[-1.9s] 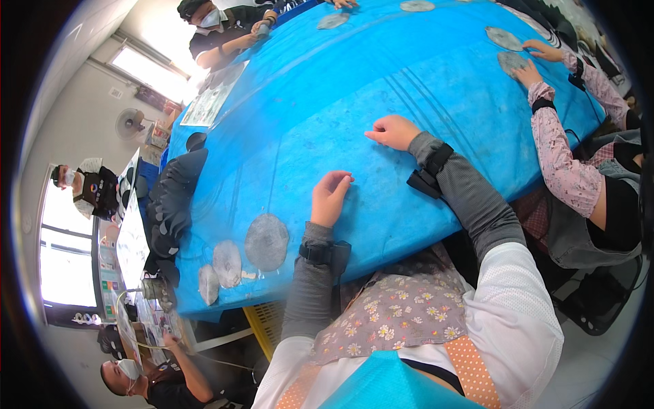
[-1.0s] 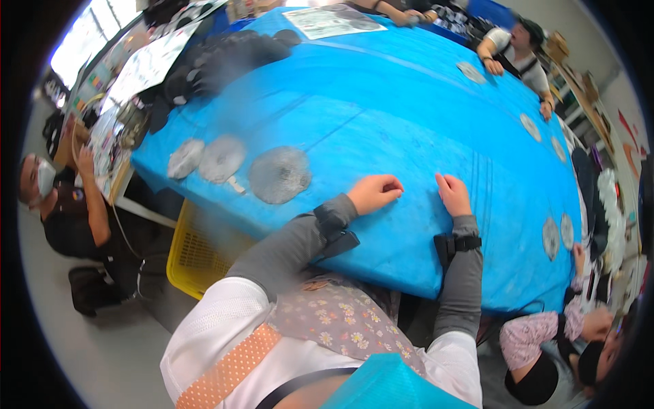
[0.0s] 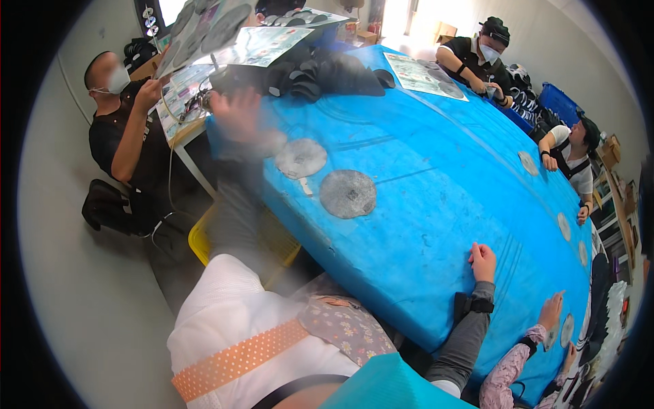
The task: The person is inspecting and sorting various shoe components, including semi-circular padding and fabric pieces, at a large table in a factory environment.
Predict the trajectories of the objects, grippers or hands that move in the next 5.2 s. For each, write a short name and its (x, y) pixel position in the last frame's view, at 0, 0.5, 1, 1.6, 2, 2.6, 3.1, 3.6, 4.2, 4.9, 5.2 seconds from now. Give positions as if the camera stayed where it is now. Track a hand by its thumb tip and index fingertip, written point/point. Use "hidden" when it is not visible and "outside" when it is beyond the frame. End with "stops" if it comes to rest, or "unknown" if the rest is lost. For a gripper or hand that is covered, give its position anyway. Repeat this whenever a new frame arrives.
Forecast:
colorful printed poster board: (207, 31) (281, 108) (286, 183) (334, 148) (336, 143) (335, 229) (338, 280) (341, 267) (420, 257) (413, 254) (412, 254)
round gray-black fabric piece: (347, 193) (347, 193) (347, 193) (347, 193) (380, 166) (369, 181) (359, 194) (388, 173) (388, 173) (469, 215) (466, 214)
round gray-black fabric piece: (227, 28) (352, 81) (352, 195) (385, 168) (391, 184) (399, 210) (405, 230) (421, 226) (477, 251) (467, 252) (467, 252)
left hand: (214, 94)/(223, 96) (218, 128)/(236, 108) (204, 182)/(230, 167) (322, 196)/(327, 189) (364, 200)/(368, 187) (355, 201)/(357, 190) (359, 193)/(362, 178) (357, 155)/(360, 138) (356, 154)/(360, 152) (493, 214)/(497, 210) (488, 214)/(486, 212)
right hand: (475, 243)/(471, 253) (473, 245)/(471, 253) (407, 234)/(381, 249) (399, 194)/(382, 183) (413, 203)/(402, 195) (466, 237)/(446, 223) (461, 264)/(444, 260) (470, 279)/(449, 269) (478, 302)/(479, 287) (493, 248)/(492, 243) (494, 248)/(494, 242)

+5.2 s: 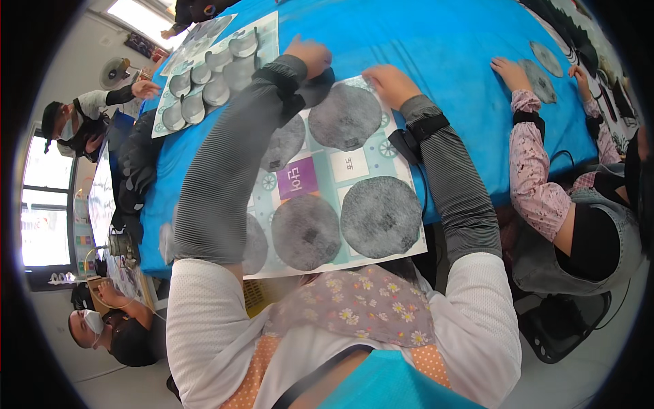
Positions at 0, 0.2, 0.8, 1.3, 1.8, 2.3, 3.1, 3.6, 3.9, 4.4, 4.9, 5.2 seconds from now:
colorful printed poster board: (301, 182) (302, 184) (302, 184) (301, 184) (301, 183) (297, 187) (301, 184) (296, 169) (300, 165) (293, 160) stops
round gray-black fabric piece: (315, 87) (311, 91) (295, 87) (284, 82) (294, 99) (270, 81) (234, 104) (122, 153) (103, 215) (161, 297) (157, 304) (154, 305)
round gray-black fabric piece: (344, 117) (348, 121) (348, 121) (346, 122) (342, 117) (341, 117) (319, 144) (180, 196) (152, 162) (202, 291) (198, 277) (198, 278)
left hand: (327, 63)/(326, 63) (322, 69)/(323, 70) (286, 96)/(291, 94) (281, 106)/(289, 101) (288, 97)/(289, 89) (277, 112)/(288, 103) (218, 154)/(226, 141) (120, 141)/(111, 134) (93, 184)/(85, 184) (126, 301)/(123, 306) (155, 294)/(148, 296) (153, 292)/(146, 294)
right hand: (369, 78)/(364, 73) (373, 71)/(369, 66) (371, 75)/(369, 78) (367, 75)/(366, 77) (370, 60)/(373, 79) (363, 63)/(370, 73) (364, 58)/(371, 71) (377, 55)/(381, 42) (393, 73)/(391, 68) (468, 193)/(446, 187) (425, 185)/(420, 176) (236, 301)/(224, 286)

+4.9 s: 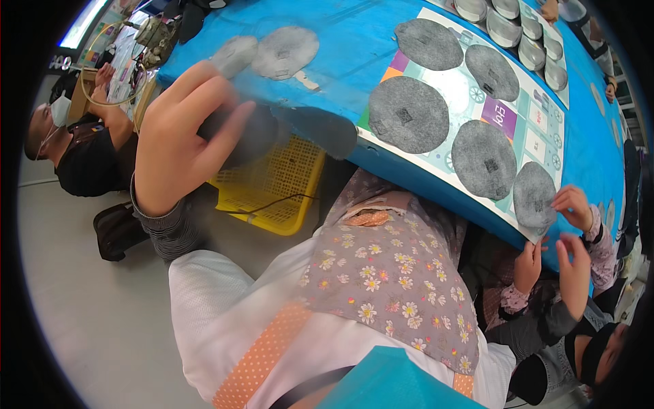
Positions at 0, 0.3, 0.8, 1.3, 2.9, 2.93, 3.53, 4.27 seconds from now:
round gray-black fabric piece: (243, 135) (256, 131) (315, 146) (335, 156) (339, 50) stops
round gray-black fabric piece: (322, 131) (351, 148) (407, 163) (441, 211) (498, 196) (496, 195) (486, 193) (439, 200)
left hand: (241, 111)/(224, 107) (263, 107)/(246, 103) (319, 138)/(319, 133) (294, 191)/(304, 198) (334, 74)/(335, 56) (334, 74)/(336, 55) (330, 62)/(308, 36) (377, 165)/(389, 176)
right hand: (562, 239)/(563, 231) (423, 220)/(441, 198) (418, 178)/(421, 174) (501, 181)/(499, 191) (546, 203)/(535, 177) (544, 201)/(533, 175) (535, 204)/(522, 175) (470, 245)/(461, 198)

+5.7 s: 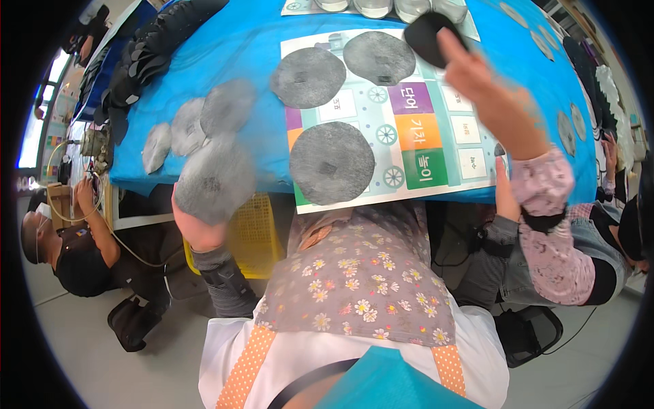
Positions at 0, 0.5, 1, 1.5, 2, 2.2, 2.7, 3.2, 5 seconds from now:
colorful printed poster board: (393, 112) (424, 121) (475, 126) (468, 123) (458, 126) (459, 125) (465, 129) (473, 127) (477, 121)
round gray-black fabric piece: (217, 181) (236, 156) (294, 120) (283, 116) stops
left hand: (179, 191)/(191, 170) (199, 161)/(217, 138) (255, 118)/(255, 106) (252, 127)/(250, 116) (228, 128)/(219, 110) (229, 129)/(223, 111) (224, 129)/(220, 113) (228, 128)/(233, 117) (248, 127)/(249, 122)
right hand: (496, 160)/(507, 162) (533, 185)/(530, 174) (551, 210)/(547, 201) (547, 205)/(537, 196) (536, 207)/(531, 201) (534, 206)/(529, 199) (534, 208)/(532, 201) (404, 163)/(378, 164) (439, 135)/(420, 103)

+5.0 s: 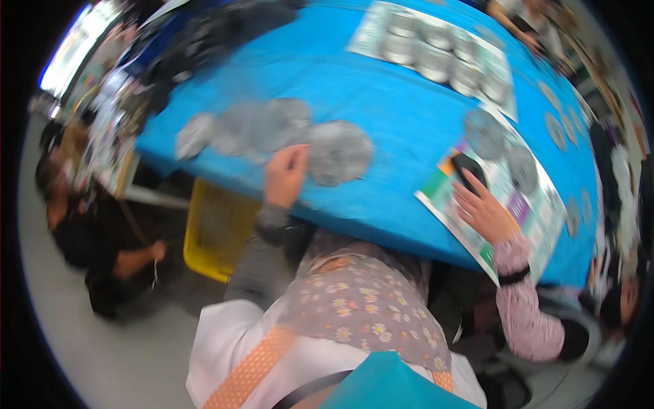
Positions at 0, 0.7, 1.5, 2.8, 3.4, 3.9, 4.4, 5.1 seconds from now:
colorful printed poster board: (501, 199) (503, 198) (511, 195) (524, 210) (503, 192) (494, 204) (454, 171) (443, 160)
left hand: (302, 152)/(303, 148) (294, 151)/(297, 146) (304, 159)/(308, 151) (466, 288)/(488, 268) (443, 162)/(428, 140) (432, 194)/(438, 186) (354, 191)/(356, 165) (335, 189)/(340, 168)
right hand: (471, 208)/(461, 176) (475, 210)/(468, 198) (487, 188)/(487, 177) (518, 196)/(524, 184) (528, 281)/(528, 271) (536, 283)/(536, 266) (528, 276)/(523, 254) (557, 261)/(557, 253)

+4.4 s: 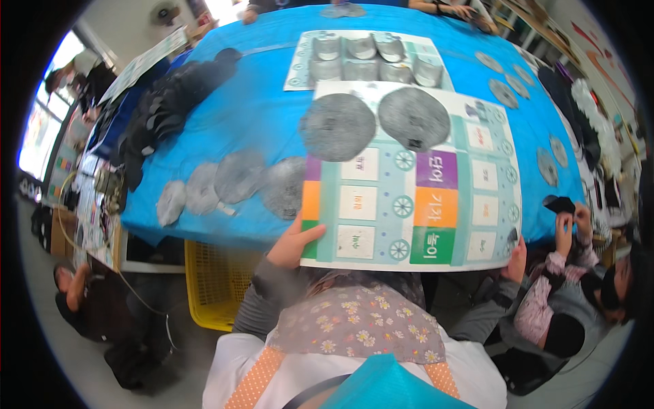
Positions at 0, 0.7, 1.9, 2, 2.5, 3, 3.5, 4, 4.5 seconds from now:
colorful printed poster board: (414, 179) (400, 173) (388, 166) (374, 166) (350, 194) (354, 174) (360, 178) (367, 44) (336, 33)
left hand: (323, 227)/(321, 201) (307, 230)/(307, 209) (258, 241)/(277, 219) (251, 242)/(268, 220) (250, 248)/(257, 220) (255, 253)/(254, 222) (260, 238)/(256, 211) (303, 240)/(307, 226) (314, 247)/(316, 238)
right hand: (518, 250)/(509, 229) (542, 227)/(540, 219) (498, 232)/(488, 218) (521, 235)/(499, 212) (489, 212)/(476, 198) (481, 214)/(483, 194) (477, 215)/(478, 196) (441, 91)/(440, 82) (397, 48)/(392, 45)

